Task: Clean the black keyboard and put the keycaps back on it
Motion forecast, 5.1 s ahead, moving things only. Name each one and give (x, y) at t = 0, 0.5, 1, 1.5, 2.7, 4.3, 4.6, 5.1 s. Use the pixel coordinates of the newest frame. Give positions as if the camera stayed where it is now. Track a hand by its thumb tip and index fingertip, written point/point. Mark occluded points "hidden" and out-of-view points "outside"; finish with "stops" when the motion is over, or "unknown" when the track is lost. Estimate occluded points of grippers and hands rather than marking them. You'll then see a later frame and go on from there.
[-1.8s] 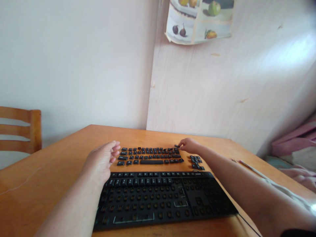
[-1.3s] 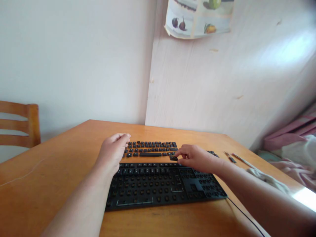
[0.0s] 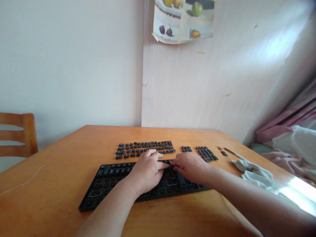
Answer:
left hand: (163, 169)/(171, 167) (162, 169)/(171, 168) (162, 170)/(171, 169) (161, 170)/(170, 168) (158, 169)/(169, 167) (160, 167)/(169, 165) (155, 154)/(160, 150) (121, 134)/(120, 130)
right hand: (175, 169)/(172, 168) (175, 168)/(174, 170) (175, 168)/(172, 167) (175, 168)/(172, 167) (175, 168)/(173, 167) (188, 158)/(187, 163) (203, 146)/(208, 156) (198, 155)/(202, 160)

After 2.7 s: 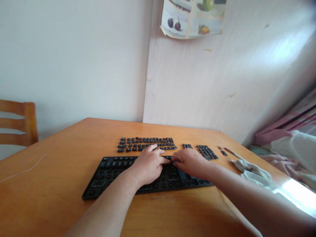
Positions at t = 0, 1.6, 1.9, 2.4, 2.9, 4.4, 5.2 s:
black keyboard: (152, 175) (152, 175) (152, 175) (152, 175) (155, 170) (171, 177) (171, 177)
left hand: (159, 164)/(171, 162) (161, 162)/(170, 160) (157, 149)/(162, 146) (125, 127)/(124, 124) (94, 148)/(96, 147) (117, 139)/(117, 139) (120, 139)/(122, 138)
right hand: (176, 163)/(174, 163) (191, 155)/(189, 159) (205, 144)/(209, 154) (199, 153)/(203, 158) unknown

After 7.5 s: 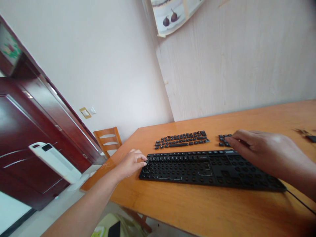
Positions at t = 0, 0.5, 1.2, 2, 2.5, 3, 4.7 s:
left hand: (146, 163)/(146, 162) (147, 164)/(147, 164) (148, 163)/(148, 164) (146, 165)/(150, 165) (143, 167)/(150, 166) (141, 166)/(149, 163) (160, 138)/(161, 137)
right hand: (229, 143)/(239, 145) (229, 142)/(237, 145) (228, 143)/(237, 146) (228, 143)/(237, 147) (228, 144)/(235, 147) (227, 143)/(235, 146) (229, 146)/(233, 148)

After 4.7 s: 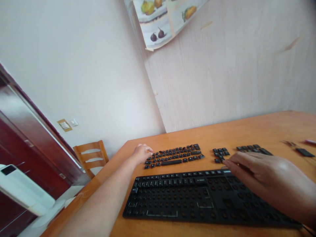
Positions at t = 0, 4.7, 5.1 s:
small black letter keycap: (152, 153) (140, 189) (140, 189)
left hand: (151, 154)/(152, 153) (135, 193)/(143, 191) (134, 195)/(141, 195)

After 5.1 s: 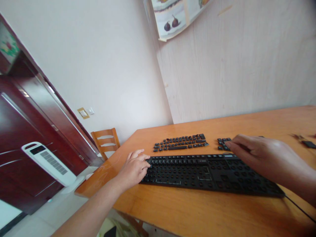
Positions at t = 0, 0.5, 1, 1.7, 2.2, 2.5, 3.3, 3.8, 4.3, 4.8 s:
small black letter keycap: (164, 140) (164, 140) (164, 140) (164, 140) (164, 140) (164, 139) (154, 151) (153, 165) stops
left hand: (145, 168)/(150, 169) (154, 144)/(156, 144) (162, 140)/(162, 139) (163, 141)/(163, 140) (163, 140)/(163, 140) (163, 140)/(163, 140) (152, 152)/(153, 152) (151, 166)/(153, 167) stops

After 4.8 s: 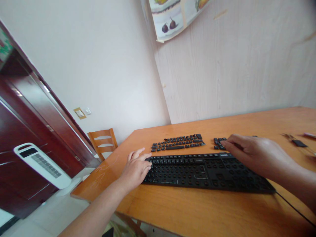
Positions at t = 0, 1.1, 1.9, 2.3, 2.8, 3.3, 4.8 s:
left hand: (149, 167)/(153, 168) (144, 170)/(153, 169) (144, 175)/(154, 169) (144, 169)/(150, 167) (149, 168)/(153, 165) stops

